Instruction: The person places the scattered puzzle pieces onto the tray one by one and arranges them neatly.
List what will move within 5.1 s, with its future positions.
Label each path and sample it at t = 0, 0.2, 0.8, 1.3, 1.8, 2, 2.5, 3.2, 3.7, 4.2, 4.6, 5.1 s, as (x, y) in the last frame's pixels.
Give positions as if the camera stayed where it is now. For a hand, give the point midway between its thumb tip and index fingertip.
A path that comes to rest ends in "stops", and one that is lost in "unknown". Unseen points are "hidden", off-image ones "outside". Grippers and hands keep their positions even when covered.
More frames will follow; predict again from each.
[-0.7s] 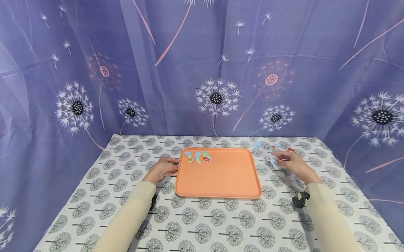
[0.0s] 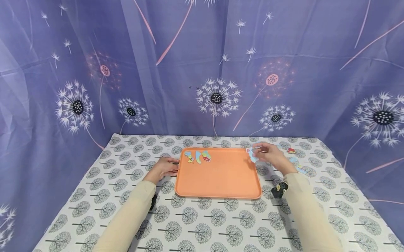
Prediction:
light blue puzzle piece with a red mark: (252, 155) (247, 154) (235, 152) (225, 154) (217, 155) stops
right hand: (255, 151) (251, 150) (238, 148) (229, 149) (221, 151) (220, 152) (220, 154) (220, 156) (220, 155) (226, 147) (238, 141) (254, 136)

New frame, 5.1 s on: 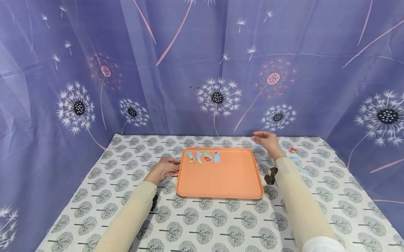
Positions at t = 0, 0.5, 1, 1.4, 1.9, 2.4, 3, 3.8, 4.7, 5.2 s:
wide light blue puzzle piece: hidden hidden hidden (261, 144) (259, 144) (260, 143) (259, 142) (253, 141) (234, 148) (228, 153)
right hand: (256, 135) (262, 138) (262, 142) (263, 143) (262, 144) (262, 143) (265, 141) (258, 138) (238, 146) (232, 151)

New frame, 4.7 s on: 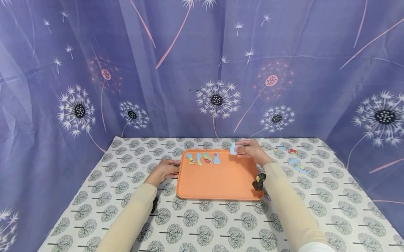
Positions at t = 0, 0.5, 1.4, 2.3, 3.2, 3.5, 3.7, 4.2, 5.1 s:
wide light blue puzzle piece: (233, 149) (228, 155) (226, 158) stops
right hand: (238, 147) (232, 153) (229, 155) (229, 157) (231, 152) (235, 149) (240, 148) (259, 147) (296, 154)

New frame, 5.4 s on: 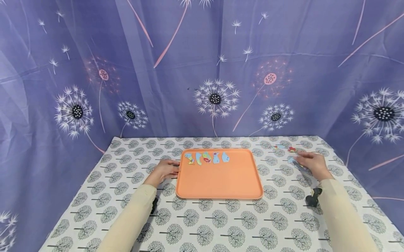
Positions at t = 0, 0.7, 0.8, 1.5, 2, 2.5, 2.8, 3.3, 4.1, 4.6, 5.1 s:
tapered light blue puzzle piece: (291, 159) (293, 159) (293, 159) (291, 158) (287, 152) (272, 148) (264, 146) (250, 146) (235, 152) (234, 156) (233, 156)
right hand: (299, 155) (296, 158) (297, 158) (294, 157) (291, 150) (277, 146) (269, 144) (254, 143) (238, 151) (237, 153) (236, 155)

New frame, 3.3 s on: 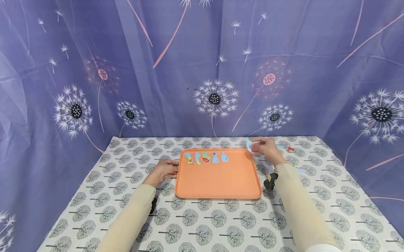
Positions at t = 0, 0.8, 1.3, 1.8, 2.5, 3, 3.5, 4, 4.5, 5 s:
tapered light blue puzzle piece: (249, 146) (234, 152) (233, 156) stops
right hand: (253, 143) (237, 151) (236, 153) (235, 155) (238, 148) (255, 142) (275, 146) (295, 156) (298, 165) (298, 166)

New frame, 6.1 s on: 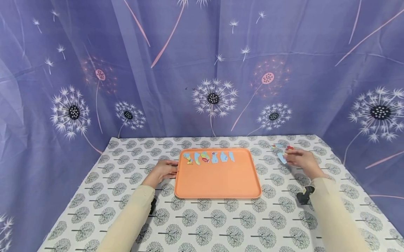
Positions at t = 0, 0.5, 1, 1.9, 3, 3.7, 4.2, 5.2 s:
light blue puzzle piece with a yellow spot: (282, 157) (264, 152) (245, 150) (238, 155) stops
right hand: (287, 155) (268, 150) (252, 147) (242, 152) (253, 145) (276, 140) (279, 143) (279, 146)

